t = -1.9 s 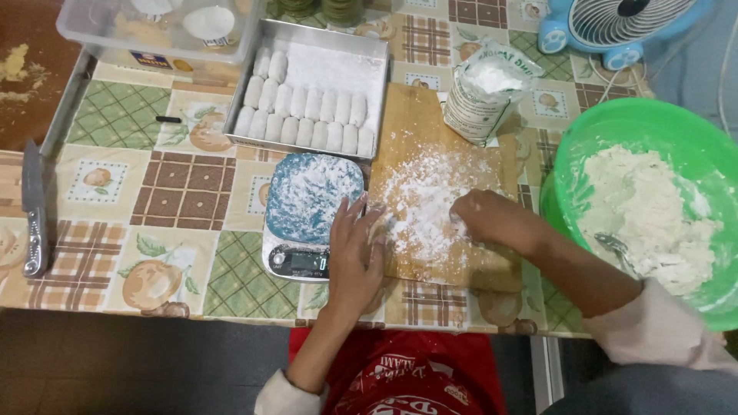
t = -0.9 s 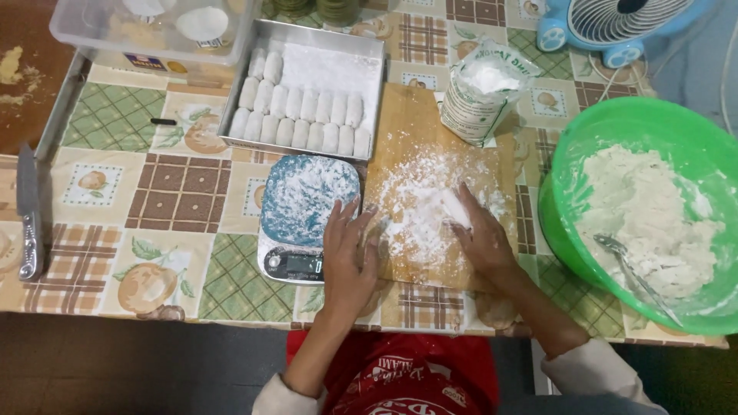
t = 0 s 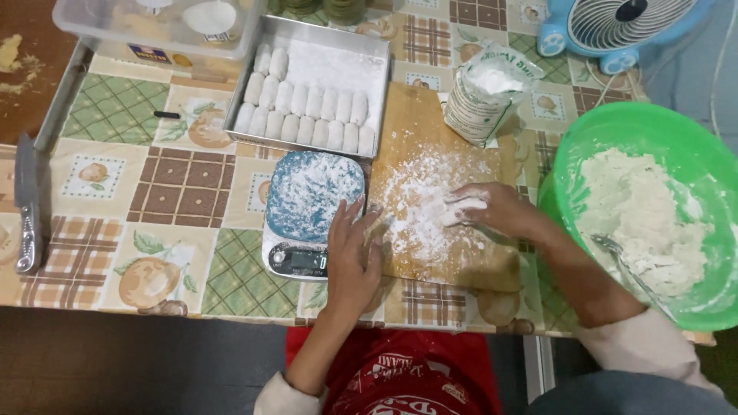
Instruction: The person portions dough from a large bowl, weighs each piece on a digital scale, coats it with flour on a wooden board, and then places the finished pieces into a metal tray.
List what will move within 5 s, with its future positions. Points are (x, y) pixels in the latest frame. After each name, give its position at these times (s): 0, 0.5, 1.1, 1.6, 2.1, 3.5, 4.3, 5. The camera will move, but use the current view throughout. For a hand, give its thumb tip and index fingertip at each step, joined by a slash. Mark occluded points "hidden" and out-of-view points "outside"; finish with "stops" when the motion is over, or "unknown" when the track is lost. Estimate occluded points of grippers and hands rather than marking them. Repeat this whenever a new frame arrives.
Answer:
flour-coated dough piece: (464, 209) (455, 218) (453, 211) (436, 211) (449, 220) (468, 199) (455, 190) (309, 58)
left hand: (374, 242)/(379, 211) (376, 240)/(384, 215) (376, 244)/(386, 218) (376, 241)/(383, 217) (373, 245)/(383, 218) (373, 239)/(378, 214) (333, 228)/(334, 200) (278, 253)/(282, 225)
right hand: (464, 213)/(453, 196) (464, 230)/(454, 220) (447, 220)/(444, 202) (420, 256)/(399, 213) (467, 238)/(426, 198) (461, 196)/(461, 173) (455, 164)/(442, 181) (313, 37)/(317, 45)

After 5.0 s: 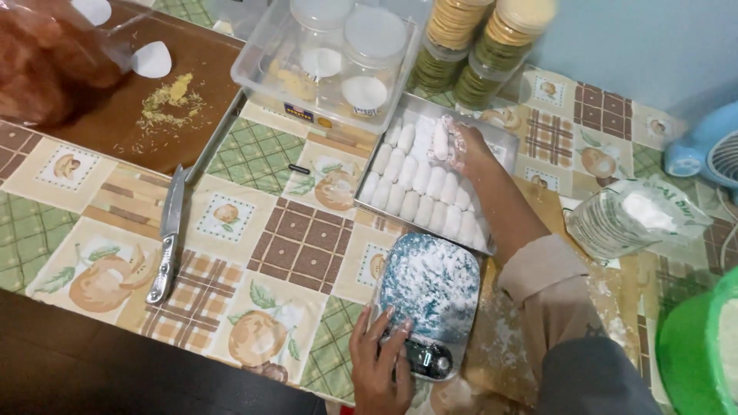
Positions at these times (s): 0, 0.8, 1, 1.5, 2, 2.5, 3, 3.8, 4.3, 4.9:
flour-coated dough piece: (439, 139) (421, 140) stops
flour-coated dough piece: hidden hidden hidden hidden hidden hidden hidden hidden outside (507, 307)
left hand: (396, 348)/(408, 322) (400, 342)/(411, 318) (397, 343)/(408, 318) (436, 360)/(445, 341) (529, 402)/(551, 382) (511, 393)/(532, 378) (509, 393)/(528, 378) (513, 394)/(530, 378) (516, 394)/(533, 381) (433, 343)/(462, 308)
right hand: (446, 119)/(444, 125) (440, 131)/(444, 128) (456, 129)/(454, 128) (570, 304)/(554, 280) outside outside outside outside outside (568, 320)/(547, 298)

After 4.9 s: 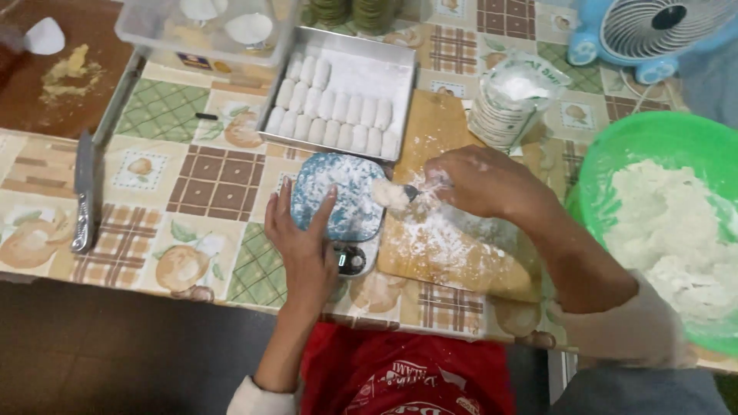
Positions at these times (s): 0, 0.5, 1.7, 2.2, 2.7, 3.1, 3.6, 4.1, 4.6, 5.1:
metal spoon: (424, 189) hidden (391, 188) (373, 185) (374, 175) (378, 184) (362, 182) (375, 197) (394, 185) (394, 186)
flour-coated dough piece: (390, 194) (343, 200) (359, 193) (335, 187) (330, 188) (323, 193) stops
left hand: (320, 233)/(336, 194) (320, 229)/(357, 198) (300, 223)/(334, 177) (295, 222)/(346, 178) (282, 231)/(324, 200) (276, 252)/(298, 224) (278, 257)/(285, 217) (276, 262)/(279, 220) (278, 260)/(283, 219) (279, 260)/(285, 216)
right hand: (439, 191)/(426, 180) (380, 192)/(387, 183) (415, 186)/(404, 170) (394, 186)/(382, 175) (400, 179)/(390, 170) (406, 190)/(397, 186) (402, 194)/(392, 193) (414, 199)/(405, 203) (423, 195)/(413, 184) (421, 195)/(413, 187)

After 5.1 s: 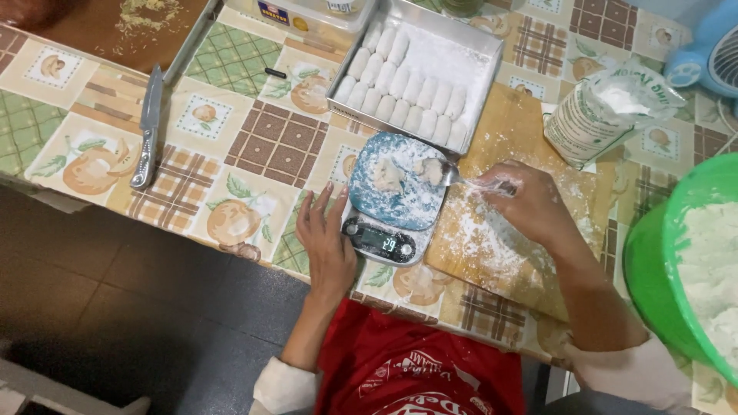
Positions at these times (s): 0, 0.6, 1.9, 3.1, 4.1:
metal spoon: (473, 182) (430, 176) (721, 335) stops
flour-coated dough piece: (385, 174) (385, 174) (385, 174) (496, 193) hidden
left hand: (331, 234)/(347, 191) (330, 233)/(347, 192) (344, 244)/(358, 202) stops
right hand: (488, 194)/(481, 185) (453, 191)/(447, 194) (468, 207)/(446, 165) (494, 204)/(488, 166) (544, 214)/(537, 177)

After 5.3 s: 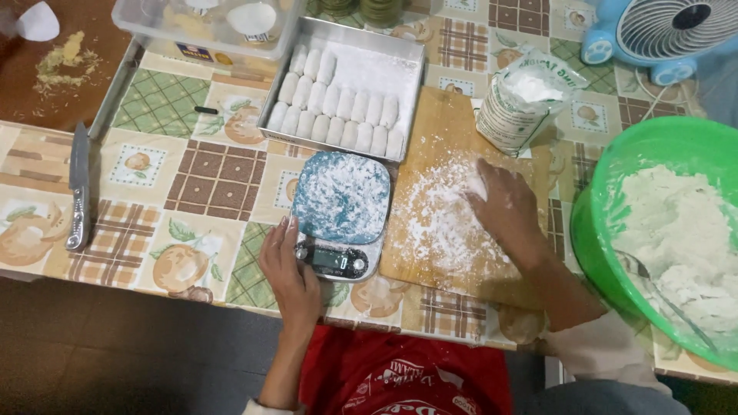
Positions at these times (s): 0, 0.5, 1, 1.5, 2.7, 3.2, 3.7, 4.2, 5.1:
flour-coated dough piece: (476, 188) (501, 197) (496, 215) (474, 220) (480, 197) (508, 211) (488, 227) (470, 224) (469, 216)
right hand: (470, 197)/(480, 164) (498, 205)/(495, 188) (499, 222)/(490, 216) (498, 199)/(489, 187) (477, 209)/(478, 179) (505, 219)/(497, 204) (495, 235)/(484, 226) (491, 207)/(485, 184) (470, 239)/(468, 194)

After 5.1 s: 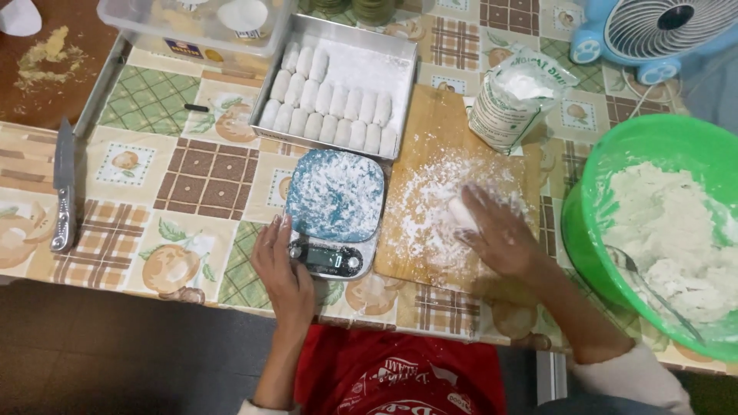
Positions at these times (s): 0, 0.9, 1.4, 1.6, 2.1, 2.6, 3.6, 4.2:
flour-coated dough piece: (462, 213) (465, 219) (446, 206) (450, 206) (459, 206) (469, 195) (349, 63) (335, 72)
right hand: (463, 236)/(461, 191) (480, 234)/(449, 208) (428, 262)/(417, 216) (440, 238)/(437, 197) (446, 211)/(464, 184) (460, 192)/(466, 190) (346, 31)/(358, 46) (345, 36)/(352, 49)

